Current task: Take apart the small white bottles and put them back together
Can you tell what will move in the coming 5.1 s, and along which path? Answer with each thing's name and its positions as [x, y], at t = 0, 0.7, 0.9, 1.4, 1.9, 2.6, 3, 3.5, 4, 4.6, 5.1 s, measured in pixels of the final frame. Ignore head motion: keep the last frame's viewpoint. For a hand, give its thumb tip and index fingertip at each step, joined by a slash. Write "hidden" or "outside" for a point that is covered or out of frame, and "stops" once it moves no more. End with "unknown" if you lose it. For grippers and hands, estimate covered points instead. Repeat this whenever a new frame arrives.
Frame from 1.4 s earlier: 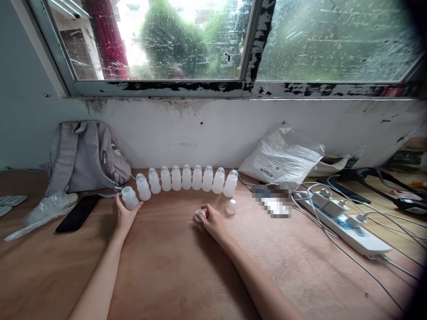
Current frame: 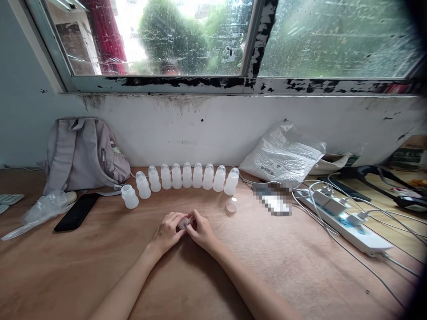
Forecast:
small white bottle: [143, 186] [143, 186] [143, 186] [143, 186] [143, 186] [144, 187] [172, 201] [184, 213] [194, 233] stops
white screw ring: [182, 224] [161, 208] [161, 206] stops
white screw ring: [141, 178] [141, 178] [141, 178] [141, 178] [141, 178] hidden hidden [186, 200] [199, 213] stops
clear silicone nipple: [187, 221] [193, 205] stops
clear dome cap: [139, 174] [139, 174] [139, 174] [139, 174] [139, 174] hidden hidden [186, 194] [201, 207] stops
left hand: [185, 228]/[188, 216] [162, 212]/[161, 208] [160, 211]/[161, 210] [163, 213]/[164, 209] [161, 212]/[162, 204] [148, 176]/[143, 173] [175, 195]/[173, 183] [194, 219]/[187, 210] [196, 222]/[204, 231] [202, 224]/[204, 227] [198, 225]/[206, 232]
right hand: [190, 225]/[188, 221] [195, 206]/[193, 202] [195, 205]/[193, 200] [203, 204]/[200, 200] [215, 200]/[215, 197] [214, 201]/[214, 198] [212, 202]/[212, 199] [206, 197]/[202, 196] [199, 197]/[197, 205] [201, 194]/[200, 201] [203, 195]/[200, 201]

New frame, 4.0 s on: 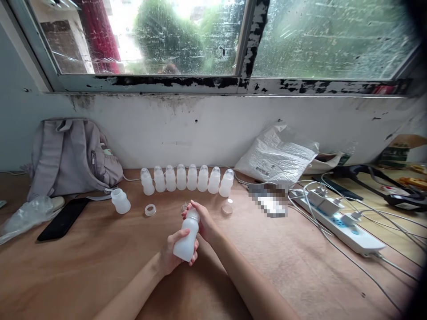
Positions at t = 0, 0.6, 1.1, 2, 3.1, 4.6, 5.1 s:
small white bottle: [187, 238] [189, 236] [189, 239] [193, 256] [184, 237] [180, 238] [179, 236]
white screw ring: [192, 218] [194, 216] [195, 218] [202, 230] [186, 215] stops
clear silicone nipple: hidden hidden hidden [205, 223] [187, 207] [193, 210] [192, 209]
clear dome cap: [193, 212] [195, 210] [197, 210] [213, 199] [220, 205] stops
left hand: [188, 227]/[197, 236] [195, 229]/[197, 233] [190, 230]/[199, 238] [195, 247]/[209, 244] [189, 232]/[191, 231] [179, 226]/[197, 230] [178, 224]/[196, 229]
right hand: [192, 201]/[190, 208] [194, 198]/[193, 205] [196, 198]/[193, 205] [207, 196]/[210, 193] [196, 201]/[189, 201] [198, 201]/[196, 208] [195, 204]/[193, 204]

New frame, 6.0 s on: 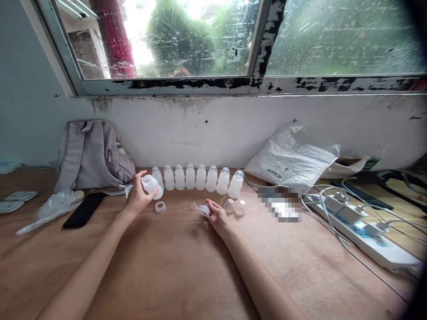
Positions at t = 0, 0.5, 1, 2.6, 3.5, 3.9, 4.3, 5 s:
white screw ring: [204, 211] [201, 212] [201, 212] [198, 213] [187, 223] [188, 224] [181, 219] [173, 206]
clear silicone nipple: [201, 208] [198, 209] [197, 210] [194, 210] [191, 221] [192, 220] [194, 217] [202, 208]
left hand: [156, 190]/[146, 173] [151, 189]/[146, 180] [151, 189]/[147, 179] [143, 198]/[121, 190] [189, 227]/[189, 216] [188, 229]/[190, 217] [183, 222]/[183, 212] [174, 209]/[170, 199]
right hand: [209, 203]/[207, 200] [207, 204]/[205, 202] [206, 204]/[204, 202] [205, 204]/[202, 204] [191, 218]/[190, 218] [192, 222]/[191, 216] [197, 222]/[192, 216] [202, 210]/[201, 207]

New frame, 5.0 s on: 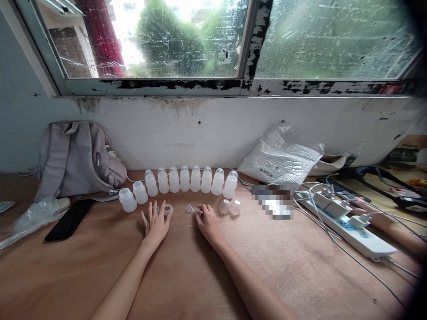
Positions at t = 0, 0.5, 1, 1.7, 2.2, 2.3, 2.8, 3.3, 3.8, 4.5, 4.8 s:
small white bottle: [151, 184] [151, 184] [151, 184] [151, 184] [151, 184] [152, 184] [158, 201] [178, 222] [196, 245] [196, 257] [182, 233]
white screw ring: [150, 176] [150, 176] [150, 176] [150, 176] [150, 176] [150, 176] [162, 193] [177, 215] [199, 223] [206, 230] [185, 212]
clear silicone nipple: hidden hidden hidden hidden hidden hidden hidden hidden hidden [208, 221] [186, 203]
clear dome cap: [149, 172] [149, 172] [149, 172] [149, 172] [149, 172] [149, 173] [161, 188] [177, 209] [201, 215] [201, 212] [210, 205]
left hand: [169, 213]/[165, 202] [171, 219]/[166, 208] [169, 218]/[163, 208] [167, 218]/[163, 208] [152, 179]/[147, 167] [151, 175]/[148, 169] [158, 194]/[153, 181] [187, 223]/[174, 204] [202, 236]/[206, 242] [202, 249]/[213, 242] [185, 224]/[194, 219]
right hand: [198, 212]/[196, 209] [200, 209]/[196, 205] [195, 211]/[192, 208] [199, 212]/[193, 206] [201, 211]/[196, 204] [201, 211]/[196, 205] [202, 210]/[197, 205] [200, 207]/[198, 205] [197, 204]/[194, 210] [195, 212]/[195, 206] [206, 206]/[206, 200]

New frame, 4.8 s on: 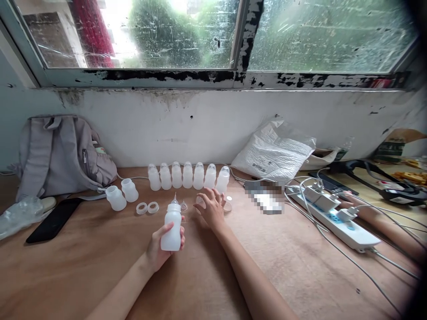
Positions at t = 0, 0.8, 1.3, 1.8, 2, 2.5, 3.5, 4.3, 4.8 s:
small white bottle: [171, 230] [176, 236] [174, 245] [169, 236] [171, 237] [168, 229] [140, 181] [142, 185] [141, 185]
white screw ring: [174, 209] [179, 214] [181, 219] [179, 213] [182, 213] [186, 207] [182, 217] [182, 219] [180, 212]
clear silicone nipple: [175, 200] [181, 207] [184, 210] [182, 206] [184, 206] [190, 202] [184, 212] [185, 214] [183, 209]
left hand: [173, 222]/[184, 217] [187, 233]/[184, 227] [176, 234]/[186, 238] [166, 218]/[184, 223] [169, 218]/[188, 223] [166, 215]/[179, 215] [146, 184]/[141, 174] [148, 183]/[141, 176] [182, 216]/[179, 201]
right hand: [198, 203]/[197, 196] [176, 208]/[175, 204] [177, 213]/[175, 214] [185, 203]/[183, 208] [186, 203]/[184, 206] [194, 199]/[191, 193] [187, 208]/[186, 208] [185, 210]/[184, 210] [187, 206]/[189, 211]

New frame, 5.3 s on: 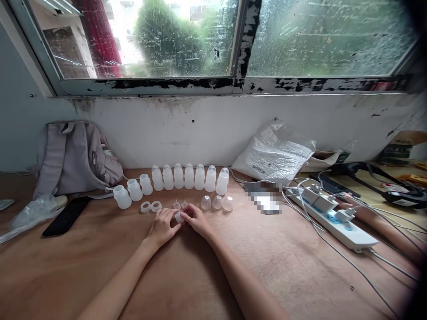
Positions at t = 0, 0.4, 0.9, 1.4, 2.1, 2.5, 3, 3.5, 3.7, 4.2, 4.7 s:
white screw ring: [178, 217] [180, 218] [180, 219] [171, 209] [167, 206] stops
clear silicone nipple: [182, 215] [184, 216] [185, 217] [193, 208] [193, 205] stops
left hand: [180, 223]/[180, 212] [182, 225]/[182, 212] [182, 225]/[183, 214] [171, 214]/[169, 206] [165, 211]/[164, 201] [166, 212]/[166, 207] [173, 215]/[174, 209] [178, 218]/[180, 209] [179, 218]/[180, 208] [179, 218]/[181, 206] [176, 216]/[178, 205]
right hand: [181, 214]/[184, 215] [182, 214]/[185, 215] [186, 218]/[184, 215] [190, 212]/[189, 206] [195, 210]/[192, 202] [195, 210]/[193, 198] stops

